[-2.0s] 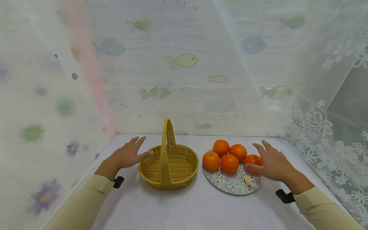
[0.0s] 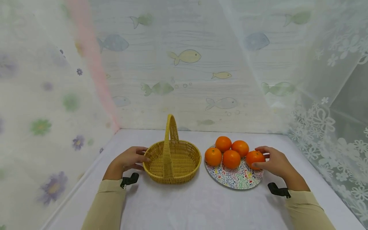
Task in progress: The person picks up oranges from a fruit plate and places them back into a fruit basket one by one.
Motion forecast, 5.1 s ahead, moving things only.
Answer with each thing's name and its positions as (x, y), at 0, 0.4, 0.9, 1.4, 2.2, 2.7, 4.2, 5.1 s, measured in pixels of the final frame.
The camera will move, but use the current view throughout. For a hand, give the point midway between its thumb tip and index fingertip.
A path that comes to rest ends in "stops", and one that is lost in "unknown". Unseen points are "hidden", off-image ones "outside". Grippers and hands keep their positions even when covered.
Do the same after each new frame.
orange: (255, 160) (255, 159) (257, 157) (256, 152) (241, 145) (230, 142) (194, 152) (188, 159)
right hand: (252, 156) (252, 156) (253, 154) (252, 150) (237, 143) (226, 140) (191, 150) (186, 158)

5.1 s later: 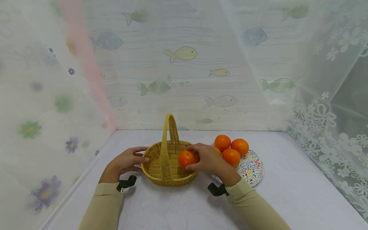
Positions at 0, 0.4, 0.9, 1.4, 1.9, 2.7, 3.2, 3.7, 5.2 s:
right hand: (185, 158) (184, 161) (184, 163) (184, 161) (195, 150) (207, 150) (208, 152) (209, 155) (208, 150)

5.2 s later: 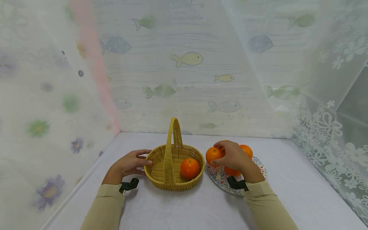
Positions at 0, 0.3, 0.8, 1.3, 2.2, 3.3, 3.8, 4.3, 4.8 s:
orange: (214, 157) (214, 153) (211, 152) (206, 154) (200, 155) (193, 158) (191, 159) (190, 162) (191, 164)
right hand: (211, 154) (210, 152) (207, 150) (201, 152) (195, 153) (190, 156) (188, 158) (187, 160) (187, 162)

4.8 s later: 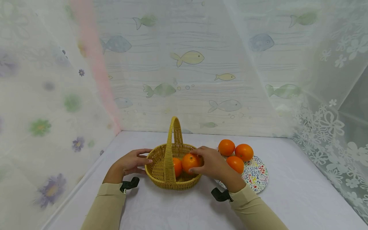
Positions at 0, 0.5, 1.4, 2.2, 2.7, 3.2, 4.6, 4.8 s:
right hand: (188, 162) (188, 165) (190, 164) (217, 161) (228, 163) (228, 164) (227, 162) (225, 161)

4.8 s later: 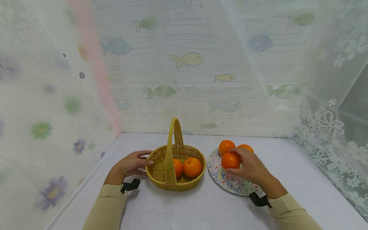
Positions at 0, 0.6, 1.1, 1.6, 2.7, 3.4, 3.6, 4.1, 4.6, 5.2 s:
orange: (231, 162) (225, 159) (219, 158) (214, 157) (204, 156) (197, 156) (195, 157) stops
right hand: (226, 162) (219, 160) (213, 158) (209, 157) (199, 156) (193, 156) (191, 156) stops

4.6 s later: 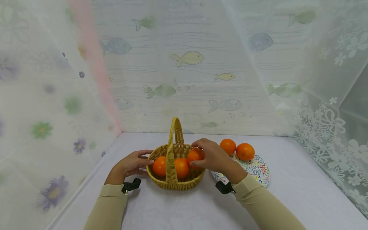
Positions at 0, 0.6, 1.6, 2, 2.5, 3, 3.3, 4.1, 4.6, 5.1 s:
orange: (196, 158) (196, 158) (181, 157) stops
right hand: (189, 156) (190, 157) (192, 155) (196, 154) (211, 149) (222, 146) (227, 145) (236, 148) (242, 150) (246, 150)

